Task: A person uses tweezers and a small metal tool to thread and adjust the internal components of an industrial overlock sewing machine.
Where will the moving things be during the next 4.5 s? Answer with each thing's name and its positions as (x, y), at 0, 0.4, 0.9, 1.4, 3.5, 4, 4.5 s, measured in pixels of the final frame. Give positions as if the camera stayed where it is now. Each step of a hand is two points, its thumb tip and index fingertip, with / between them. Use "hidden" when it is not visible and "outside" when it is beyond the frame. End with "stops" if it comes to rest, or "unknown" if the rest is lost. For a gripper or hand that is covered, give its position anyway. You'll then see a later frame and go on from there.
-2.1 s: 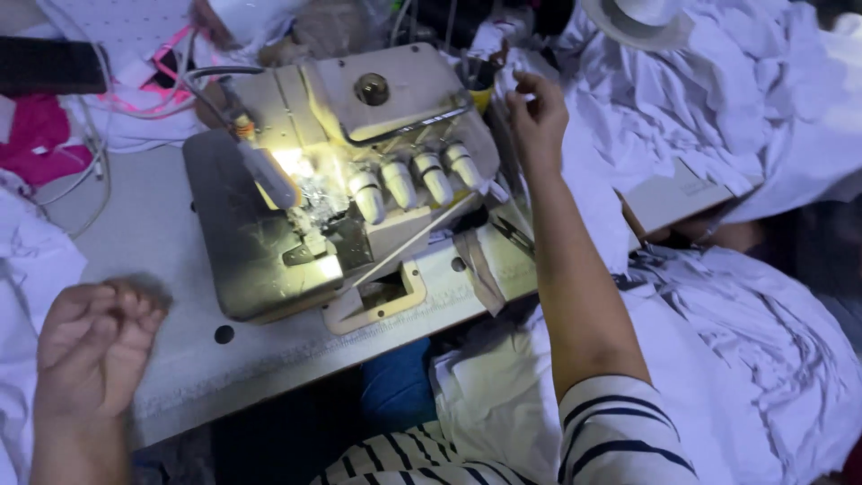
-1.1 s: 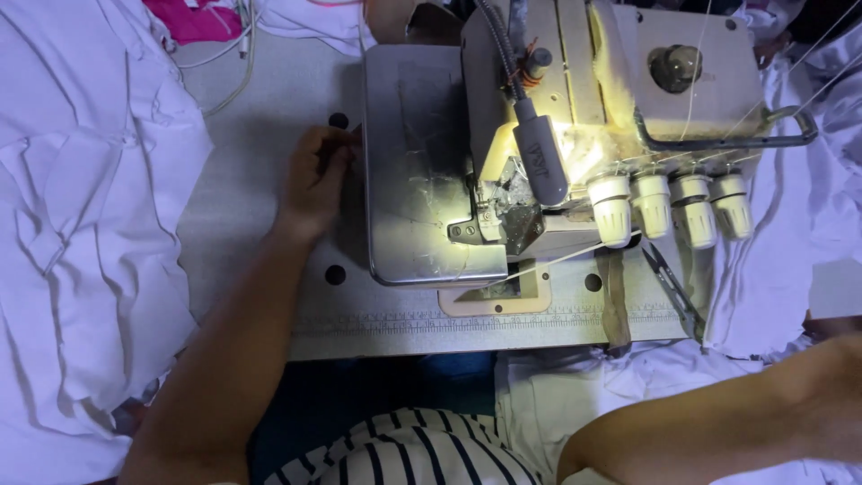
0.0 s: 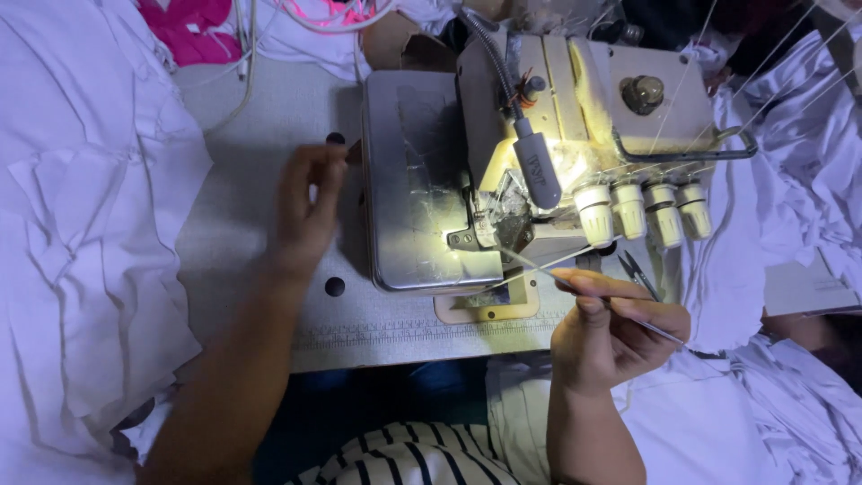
long metal tweezers: (593, 296) (575, 319) hidden hidden hidden hidden hidden
left hand: (344, 165)/(349, 157) (481, 218)/(486, 219) (439, 207)/(444, 219) (438, 208)/(443, 215) (526, 316)/(548, 349) (531, 323)/(533, 329) (496, 290)/(510, 297)
right hand: (587, 293)/(618, 310) (569, 322)/(599, 329) (700, 166)/(701, 163) (651, 72)/(656, 68) unknown

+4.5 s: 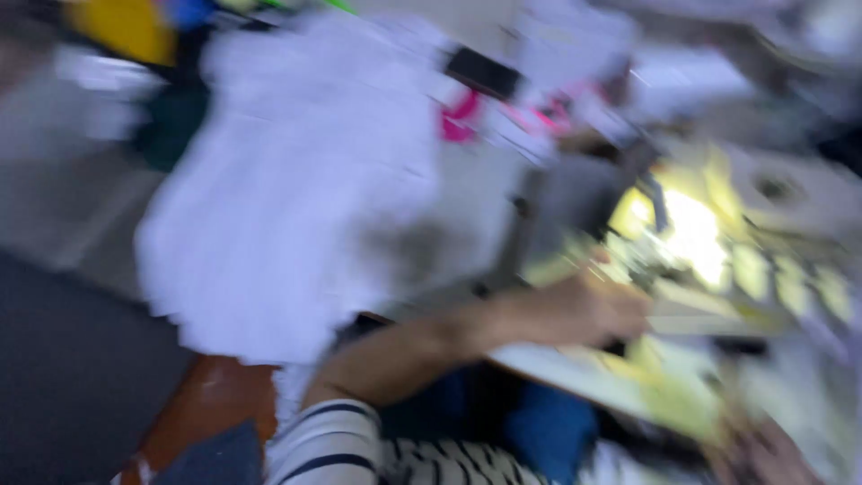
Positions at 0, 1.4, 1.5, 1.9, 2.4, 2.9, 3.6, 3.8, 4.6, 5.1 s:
long metal tweezers: hidden (709, 410) (714, 414) (714, 417) (712, 416) (720, 425) (663, 397) (666, 390) (784, 391) outside
metal thread snips: hidden (666, 390) (668, 394) (675, 396) (673, 396) (680, 404) (641, 396) (645, 396) (801, 454) (769, 423)
left hand: (617, 325)/(628, 335) (627, 327)/(617, 336) (631, 329)/(617, 336) (647, 337)/(621, 345) (648, 337)/(622, 345) (630, 341)/(623, 343) (642, 333)/(644, 340) (641, 334)/(643, 345) (588, 322)/(583, 325) (578, 311)/(583, 316)

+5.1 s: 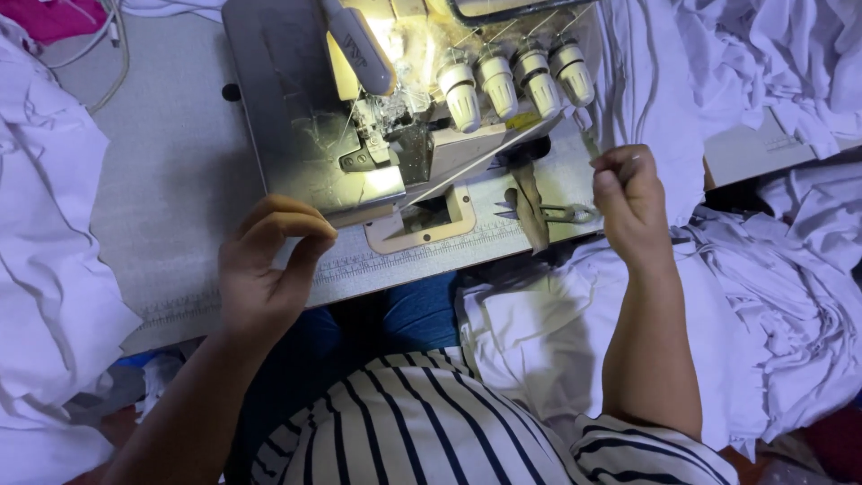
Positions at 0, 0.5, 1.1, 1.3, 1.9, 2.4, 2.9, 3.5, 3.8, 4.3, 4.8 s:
long metal tweezers: (595, 148) (573, 233) (509, 244) (501, 238) (500, 258) (522, 232) (499, 242) (468, 287) (451, 282) (458, 256) (431, 218)
thin white sewing thread: hidden hidden (406, 185) (411, 181) (356, 172) (305, 163) (301, 199) (293, 254) (322, 244) (329, 226) hidden
left hand: (330, 234)/(336, 238) (340, 231)/(340, 226) (396, 216)/(403, 202) (395, 217)/(404, 203) (387, 241)/(370, 200) (276, 195)/(282, 188) (295, 253)/(281, 278) (281, 285)/(277, 284) (311, 281)/(314, 275) (315, 256)/(320, 213) (336, 150)/(326, 150)
right hand: (604, 172)/(591, 167) (542, 234)/(535, 221) (465, 236)/(497, 231) (456, 233)/(488, 228) (466, 250)/(499, 249) (488, 229)/(511, 224) (477, 248)/(490, 233) (422, 304)/(465, 276) (404, 302)/(442, 276) (410, 270)/(451, 250) (402, 196)/(418, 212)

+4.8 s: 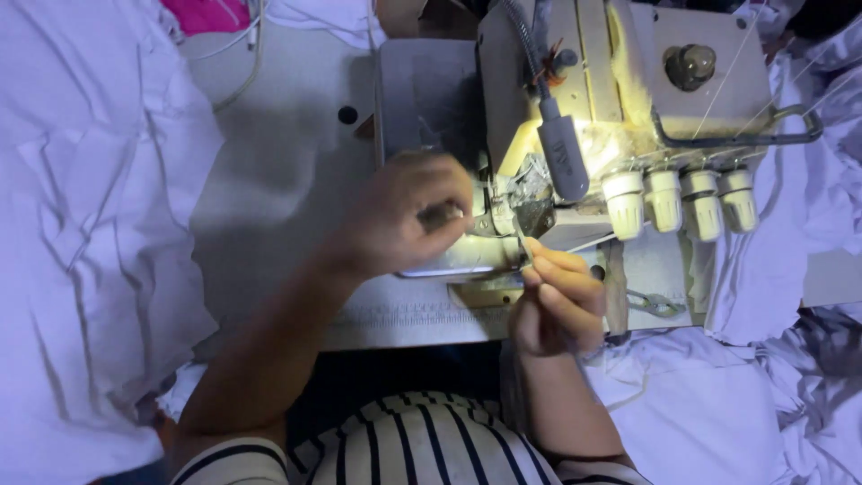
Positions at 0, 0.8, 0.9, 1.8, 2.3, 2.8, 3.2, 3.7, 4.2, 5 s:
long metal tweezers: (552, 304) (517, 286) (517, 287) (513, 281) (514, 279) (518, 303) (513, 310) (504, 311) (513, 310) (528, 283)
left hand: (470, 215)/(465, 216) (447, 250)/(457, 242) (447, 247)/(456, 241) (443, 235)/(449, 232) (444, 234)/(451, 233) (452, 214)/(464, 196) (458, 212)/(458, 218) (452, 209)/(450, 218) (453, 212)/(451, 221) (446, 258)/(470, 239)
right hand: (524, 274)/(539, 295) (498, 253)/(510, 270) (498, 253)/(510, 271) (498, 256)/(512, 264) (499, 255)/(510, 261) (497, 285)/(526, 302) (487, 288)/(511, 303) (481, 292)/(506, 308) (493, 294)/(516, 306) (510, 243)/(526, 259)

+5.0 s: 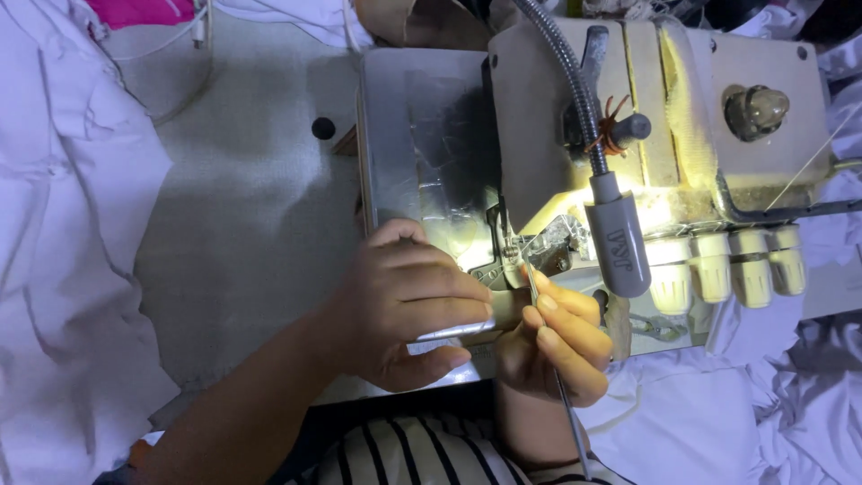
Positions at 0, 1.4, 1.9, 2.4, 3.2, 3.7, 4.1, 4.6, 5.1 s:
long metal tweezers: (555, 366) (554, 363) (554, 364) (563, 366) (573, 393) (548, 396) (520, 390) (531, 395) (581, 366)
left hand: (466, 359)/(488, 317) (469, 341)/(483, 313) (468, 342)/(482, 315) (469, 341)/(482, 316) (471, 291)/(488, 260) (471, 281)/(465, 293) (466, 280)/(455, 293) (466, 279)/(455, 292) (461, 287)/(476, 285)
right hand: (531, 314)/(551, 336) (526, 313)/(544, 331) (527, 310)/(547, 332) (532, 311)/(554, 332) (555, 378)/(590, 400) (518, 380)/(551, 394) (493, 360)/(530, 394) (503, 376)/(535, 395) (555, 320)/(573, 341)

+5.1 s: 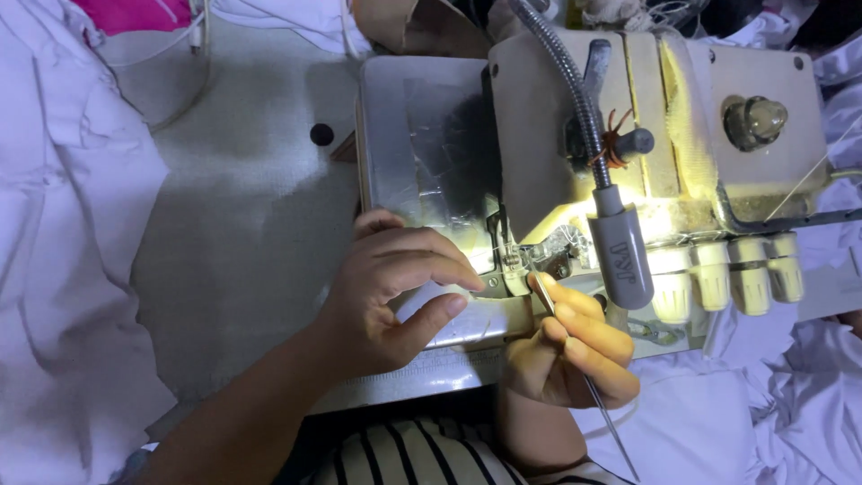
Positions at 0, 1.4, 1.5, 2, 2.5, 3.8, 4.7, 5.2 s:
long metal tweezers: (583, 373) (571, 362) (571, 362) (572, 364) (558, 388) hidden hidden hidden
metal thread snips: (648, 330) (648, 330) (648, 330) (648, 330) (648, 330) (671, 330) (487, 367) (486, 362)
left hand: (464, 295)/(478, 292) (466, 300)/(480, 298) (466, 301)/(479, 298) (467, 300)/(480, 299) (475, 296)/(485, 284) (441, 373)/(440, 354) (442, 379)/(448, 380) (450, 375)/(455, 379)
right hand: (557, 327)/(575, 348) (543, 311)/(562, 332) (542, 311)/(561, 332) (544, 314)/(563, 333) (532, 373)/(561, 388) (651, 328)/(660, 303) (460, 366)/(464, 393) (462, 362)/(469, 388)

